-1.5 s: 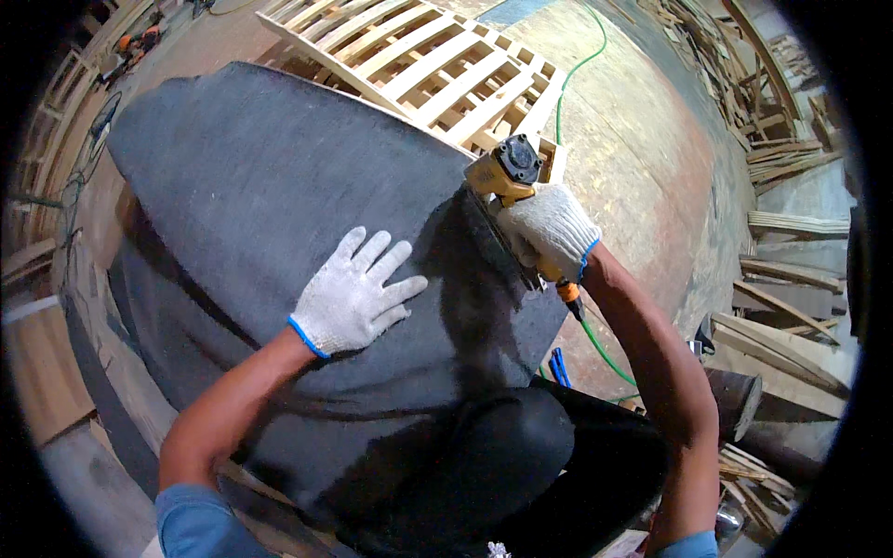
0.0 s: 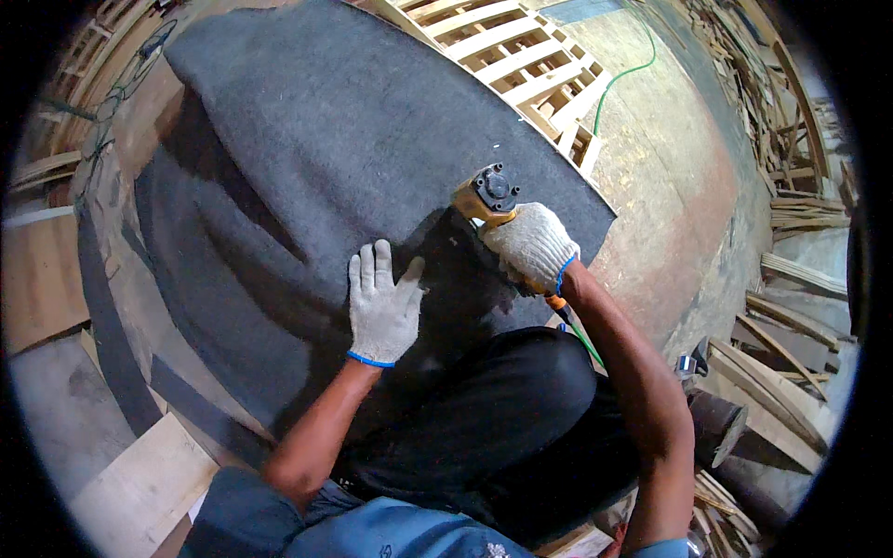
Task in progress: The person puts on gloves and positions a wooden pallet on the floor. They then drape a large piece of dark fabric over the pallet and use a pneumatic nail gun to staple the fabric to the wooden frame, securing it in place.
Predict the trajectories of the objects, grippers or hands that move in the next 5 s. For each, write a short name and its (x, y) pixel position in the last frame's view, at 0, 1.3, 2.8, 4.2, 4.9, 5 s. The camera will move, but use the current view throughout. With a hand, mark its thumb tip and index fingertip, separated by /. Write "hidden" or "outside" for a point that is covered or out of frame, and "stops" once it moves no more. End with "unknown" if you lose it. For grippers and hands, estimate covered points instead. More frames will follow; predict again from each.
yellow pneumatic nail gun: (497, 216) (551, 247) (544, 241) (625, 216) (600, 224) (598, 225)
left hand: (415, 291)/(413, 259) (457, 281)/(469, 244) (445, 219)/(450, 184) (489, 259)/(500, 226) (489, 316)/(510, 291) (490, 316)/(509, 290)
right hand: (486, 235)/(497, 240) (537, 270)/(543, 266) (534, 259)/(538, 263) (616, 248)/(617, 246) (594, 240)/(595, 249) (586, 242)/(592, 250)

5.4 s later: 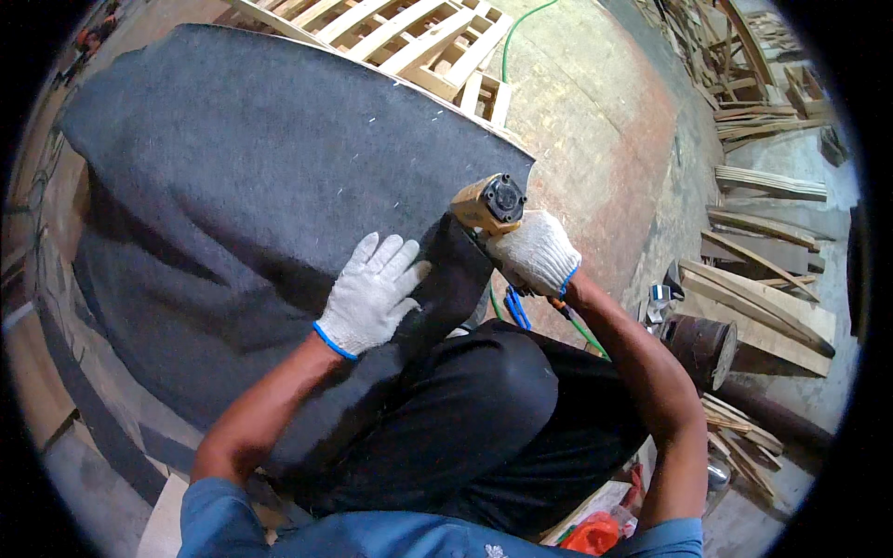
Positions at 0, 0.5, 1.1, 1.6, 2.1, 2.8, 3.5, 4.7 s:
yellow pneumatic nail gun: (497, 218) (500, 217) (467, 263) (459, 281) (581, 223) (545, 241) (507, 303) (515, 275)
left hand: (411, 302)/(424, 266) (394, 277)/(406, 237) (367, 252)/(367, 209) (366, 248)/(366, 208) (464, 318)/(476, 283) (455, 313)/(467, 284) (386, 251)/(393, 218) (338, 273)/(342, 230)
right hand: (493, 245)/(495, 242) (491, 246)/(497, 247) (470, 288)/(479, 280) (470, 305)/(475, 298) (576, 256)/(576, 247) (535, 261)/(539, 254) (512, 325)/(518, 316) (515, 306)/(517, 300)

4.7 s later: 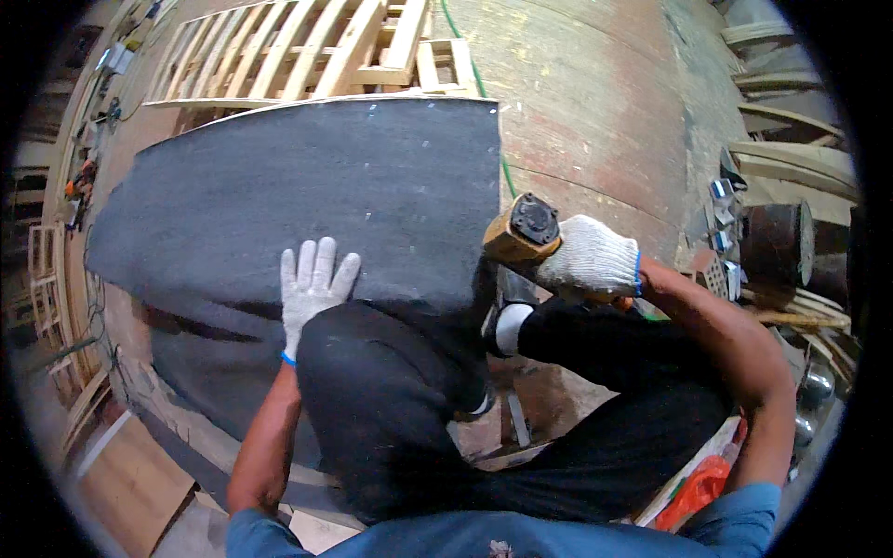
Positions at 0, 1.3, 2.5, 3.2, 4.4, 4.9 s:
yellow pneumatic nail gun: (529, 239) (549, 216) (557, 203) (583, 217) (520, 189) (286, 87)
large dark gray fabric: (286, 244) (286, 244) (287, 275) (336, 262) (266, 265) (266, 265)
left hand: (358, 296)/(345, 256) (326, 236)/(296, 203) (180, 308)/(184, 300) (278, 333)/(266, 323) (186, 235)/(170, 217) (184, 237)/(170, 218)
right hand: (536, 274)/(543, 264) (549, 241)/(560, 235) (572, 240)/(567, 229) (583, 238)/(579, 228) (525, 221)/(536, 207) (301, 115)/(318, 111)

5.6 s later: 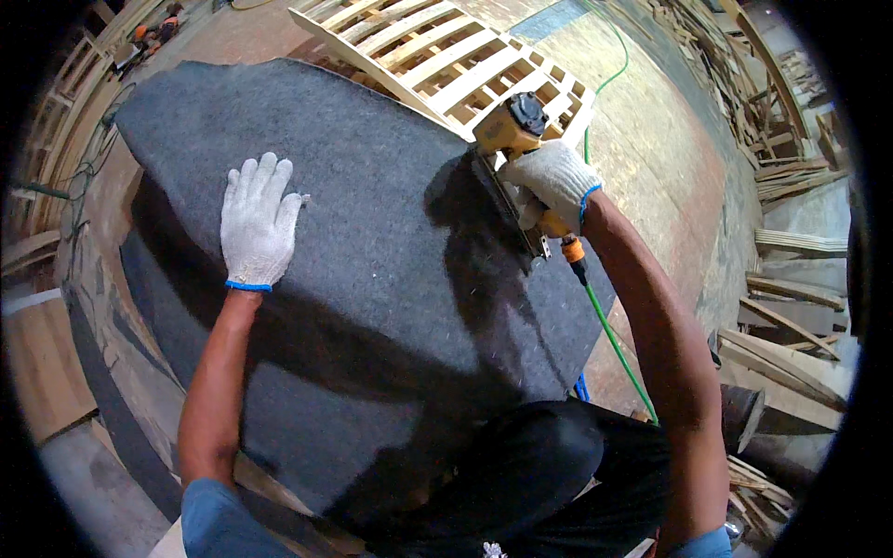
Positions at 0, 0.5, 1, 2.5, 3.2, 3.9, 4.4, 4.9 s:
yellow pneumatic nail gun: (515, 151) (540, 175) (485, 194) (440, 276) (464, 91) (432, 136) (457, 109) (454, 131)
right hand: (511, 187)/(520, 187) (530, 199)/(542, 213) (483, 229)/(493, 230) (439, 311)/(452, 310) (457, 141)/(472, 149) (442, 174)/(456, 180) (449, 146)/(466, 151) (459, 172)/(475, 182)

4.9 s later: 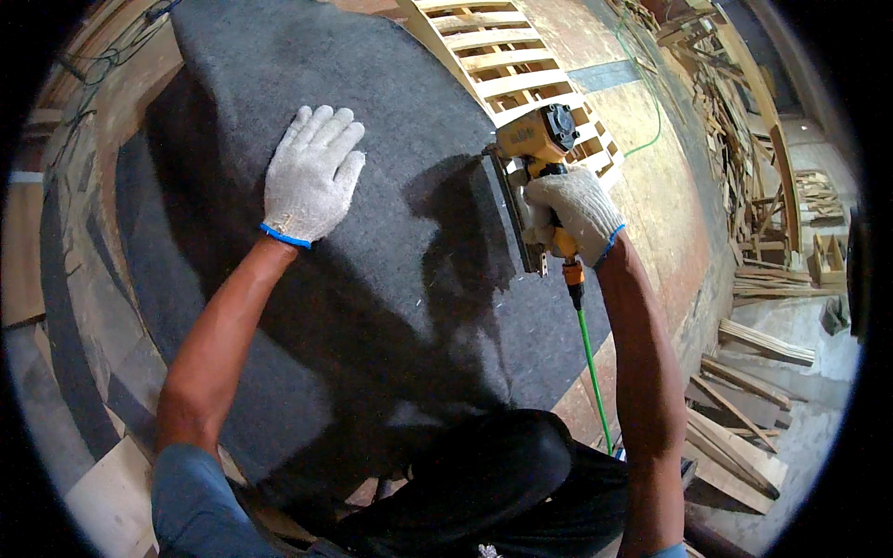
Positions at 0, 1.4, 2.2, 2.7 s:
yellow pneumatic nail gun: (539, 159) (475, 198) (492, 233) (539, 216)
left hand: (354, 153)/(357, 127) (356, 151)/(357, 127) (431, 189)/(432, 156) (435, 193)/(437, 159)
right hand: (529, 196)/(540, 210) (469, 245)/(467, 234) (482, 260)/(482, 270) (523, 255)/(530, 262)

